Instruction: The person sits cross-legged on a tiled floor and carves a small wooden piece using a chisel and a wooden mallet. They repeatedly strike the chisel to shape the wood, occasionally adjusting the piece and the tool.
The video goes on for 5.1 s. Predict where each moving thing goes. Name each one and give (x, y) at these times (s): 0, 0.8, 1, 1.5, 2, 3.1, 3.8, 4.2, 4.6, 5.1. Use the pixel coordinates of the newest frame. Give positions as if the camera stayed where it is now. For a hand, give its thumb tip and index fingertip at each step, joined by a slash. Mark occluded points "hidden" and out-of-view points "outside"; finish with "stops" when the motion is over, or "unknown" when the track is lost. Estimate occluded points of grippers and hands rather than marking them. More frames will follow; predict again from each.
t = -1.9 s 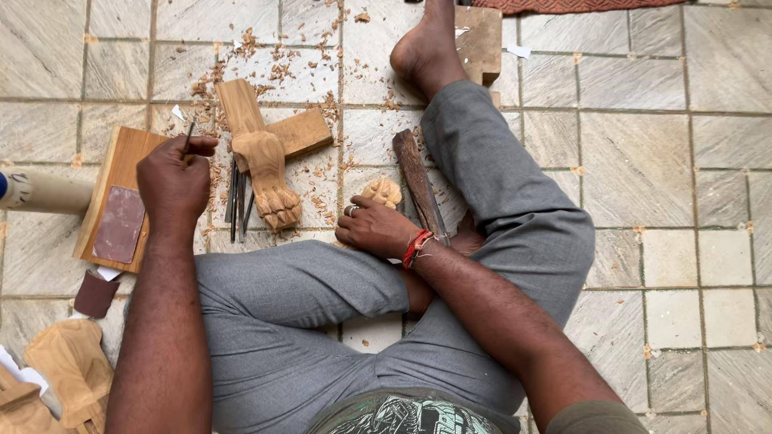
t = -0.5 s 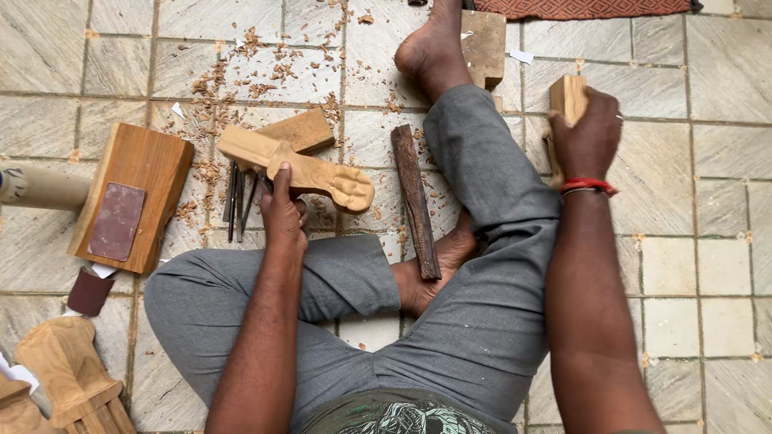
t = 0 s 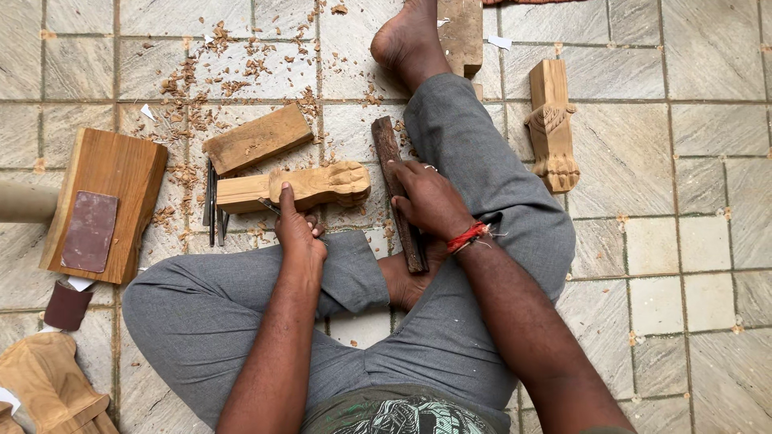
dark wooden mallet stick: (399, 194) (405, 197) (413, 199) (412, 191) (401, 189) (368, 119) (353, 152) (353, 150) (341, 167) (336, 160)
carved wooden paw leg: (293, 188) (319, 196) (333, 211) (340, 214) (312, 194) stops
flat steel chisel: (273, 207) (317, 191) (317, 194) (316, 208) (294, 169) (321, 198) hidden hidden hidden hidden
left hand: (284, 183)/(299, 192) (332, 219)/(314, 189) (331, 211)/(323, 196) (320, 220)/(309, 219) (293, 150)/(312, 175) (324, 192)/(322, 183) (341, 195)/(330, 194) (336, 185)/(326, 180) (334, 187)/(322, 180) (325, 198)/(323, 195)
right hand: (393, 202)/(391, 162) (397, 200)/(404, 153) (402, 191)/(400, 157) (399, 203)/(406, 152) (394, 201)/(400, 160) (370, 178)/(391, 124) (334, 169)/(308, 158) (338, 172)/(309, 157) (352, 181)/(323, 151) (352, 185)/(318, 145)

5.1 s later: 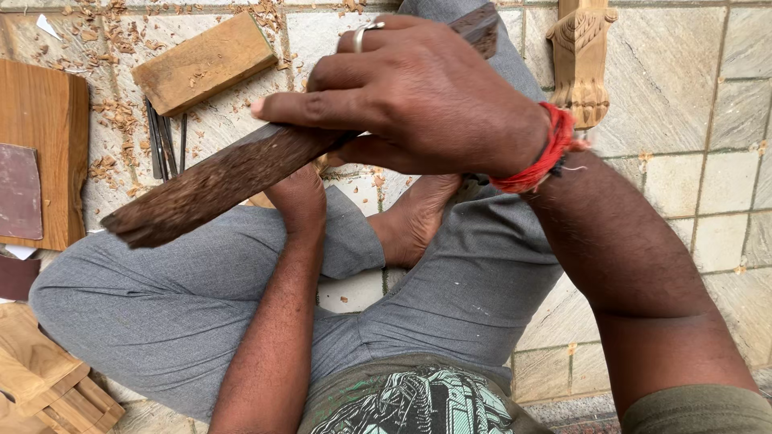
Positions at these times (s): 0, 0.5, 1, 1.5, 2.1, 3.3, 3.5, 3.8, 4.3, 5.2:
dark wooden mallet stick: (302, 135) (291, 140) (322, 116) (308, 113) (327, 110) (330, 128) (337, 127) (340, 138) (330, 188) (345, 155)
left hand: (299, 146)/(295, 141) (324, 146)/(287, 130) (312, 146)/(289, 139) (307, 139)/(307, 140) (317, 140)/(302, 137) (304, 156)/(309, 149) (304, 154)/(311, 148) (324, 151)/(306, 143) (334, 146)/(315, 143) (319, 146)/(303, 137)
right hand: (332, 159)/(269, 107) (298, 160)/(241, 136) (295, 145)/(253, 128) (290, 145)/(238, 128) (301, 148)/(252, 123) (359, 156)/(313, 87) (355, 161)/(311, 106) (327, 161)/(297, 147) (339, 173)/(302, 171) (332, 182)/(286, 162)

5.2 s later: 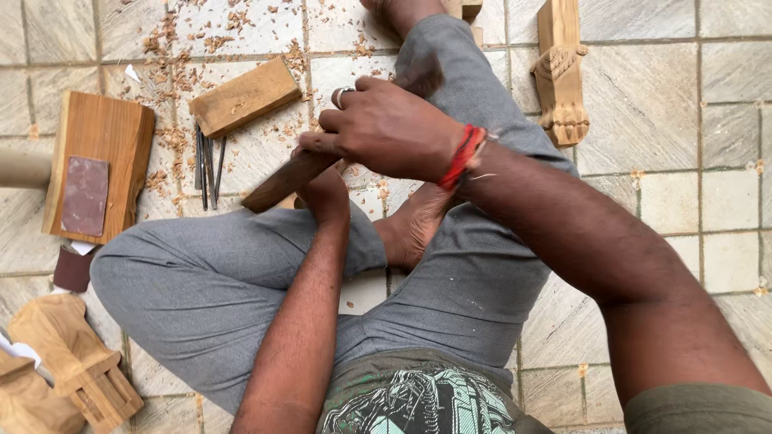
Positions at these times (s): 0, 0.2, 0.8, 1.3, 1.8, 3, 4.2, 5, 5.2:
dark wooden mallet stick: (341, 135) (327, 128) (337, 123) (303, 125) (323, 114) (314, 114) (327, 131) (463, 84) (456, 84)
flat steel chisel: hidden hidden hidden hidden hidden hidden hidden (340, 169) (353, 181)
left hand: (327, 151)/(314, 143) (325, 151)/(316, 147) (320, 147)/(317, 142) (313, 152)/(318, 146) (323, 152)/(308, 141) (323, 154)/(312, 141) (346, 147)/(331, 130) (355, 160)/(355, 161) (348, 174)/(352, 169)
right hand: (329, 157)/(294, 137) (320, 154)/(280, 134) (341, 143)/(302, 112) (314, 139)/(266, 110) (302, 135)/(263, 120) (307, 137)/(263, 124) (335, 142)/(294, 118) (463, 78)/(458, 54) (455, 90)/(450, 69)

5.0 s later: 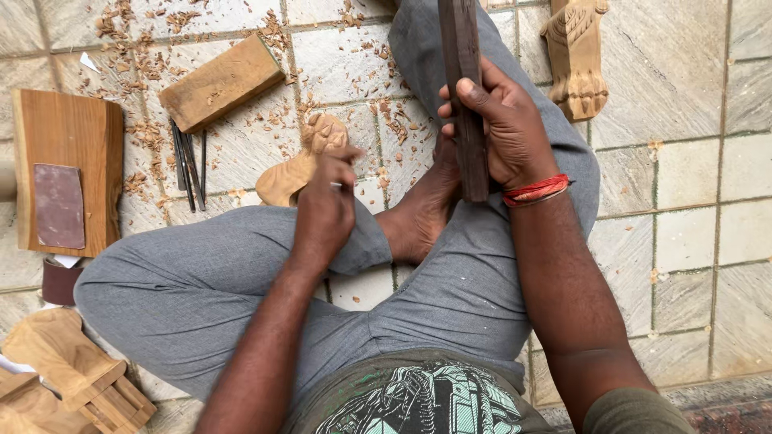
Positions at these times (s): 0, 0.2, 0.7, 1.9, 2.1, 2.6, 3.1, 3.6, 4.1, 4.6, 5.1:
dark wooden mallet stick: (464, 84) (456, 84) (414, 127) (403, 93) (410, 110) (411, 102) (411, 90) (411, 97) outside outside outside
carved wooden paw leg: (304, 163) (304, 163) (304, 163) (327, 154) (333, 160) (329, 146) (328, 150) (330, 151) (317, 138) (354, 92) (390, 118)
flat steel chisel: (337, 184) (353, 195) (250, 123) (295, 165) (298, 170) (305, 181) (251, 123) (297, 170) (307, 117) (300, 103) (341, 134)
left hand: (352, 173)/(351, 175) (345, 188)/(350, 183) (273, 117)/(262, 109) (330, 172)/(291, 177) (332, 170)/(294, 172) (348, 155)/(309, 169) (257, 86)/(275, 125) (351, 160)/(304, 147) (328, 115)/(301, 138) (318, 118)/(305, 63) (391, 130)/(376, 116)
right hand: (463, 81)/(456, 49) (455, 93)/(448, 65) (402, 149)/(402, 112) (398, 132)/(421, 80) (400, 130)/(422, 81) (399, 122)/(419, 76) (406, 131)/(427, 70) (408, 149)/(430, 79) (465, 108)/(507, 6) (502, 82)/outside (451, 98)/(490, 11)

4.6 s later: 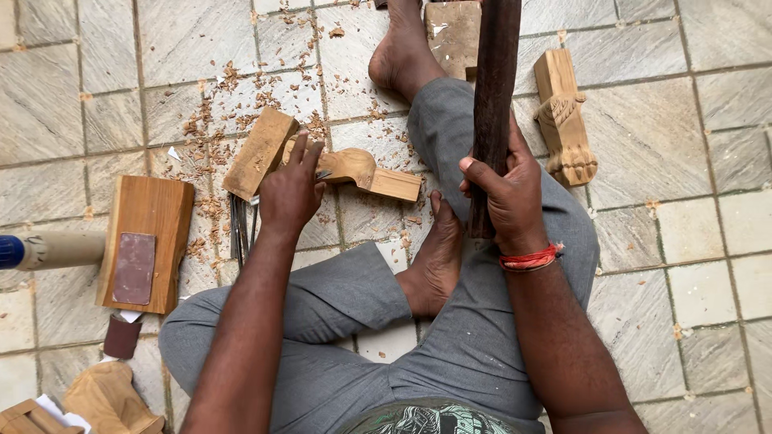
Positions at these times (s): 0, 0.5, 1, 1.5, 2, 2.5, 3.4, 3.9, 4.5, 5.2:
dark wooden mallet stick: (493, 108) (455, 97) (422, 114) (429, 114) (421, 136) (415, 139) (391, 153) (345, 149) (339, 155) (351, 147)
carved wooden paw leg: (353, 170) (385, 190) (367, 206) stops
flat steel chisel: (311, 177) (369, 191) (263, 220) (242, 235) stops
left hand: (322, 190)/(315, 148) (384, 201)/(371, 190) (223, 190)/(257, 201) (322, 214)/(302, 197) (275, 181)/(296, 197) (295, 159)/(308, 160) (312, 187)/(309, 177) stops
right hand: (467, 164)/(493, 106) (428, 174)/(453, 118) (405, 201)/(426, 139) (412, 198)/(440, 138) (408, 216)/(416, 190) (405, 208)/(415, 182) (389, 206)/(403, 163) (371, 194)/(365, 133) (365, 195)/(353, 140) (373, 191)/(365, 136)

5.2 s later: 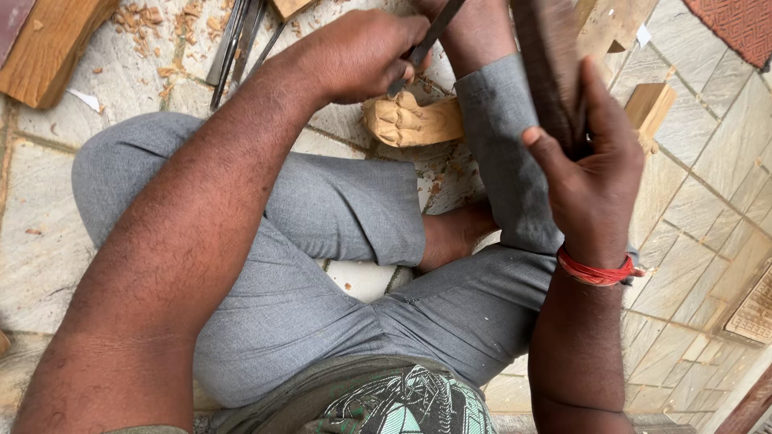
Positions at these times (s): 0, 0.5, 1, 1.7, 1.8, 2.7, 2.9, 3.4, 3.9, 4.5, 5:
dark wooden mallet stick: (551, 66) (557, 67) (559, 66) (515, 68) (528, 70) (527, 76) (561, 106) (574, 112) (567, 111) (546, 126) (529, 113)
dark steel chisel: (425, 45) (426, 47) (416, 47) (409, 52) (411, 53) (363, 61) (352, 29) (472, 108) (458, 97) (454, 92) (449, 80)
left hand: (411, 72)/(414, 56) (405, 78)/(413, 58) (401, 76)/(409, 64) (393, 85)/(392, 68) (395, 85)/(390, 69) (369, 89)/(362, 79) (359, 32)/(367, 34) (494, 98)/(486, 101) (475, 91)/(467, 99) (466, 80)/(459, 95) (454, 68)/(454, 83)
right hand: (526, 134)/(587, 68) (517, 132)/(586, 71) (517, 130)/(596, 73) (492, 139)/(558, 75) (495, 135)/(570, 73) (511, 157)/(573, 88) (530, 171)/(563, 122) (545, 175)/(555, 141) (535, 172)/(556, 131) (495, 183)/(549, 141) (487, 182)/(546, 132)

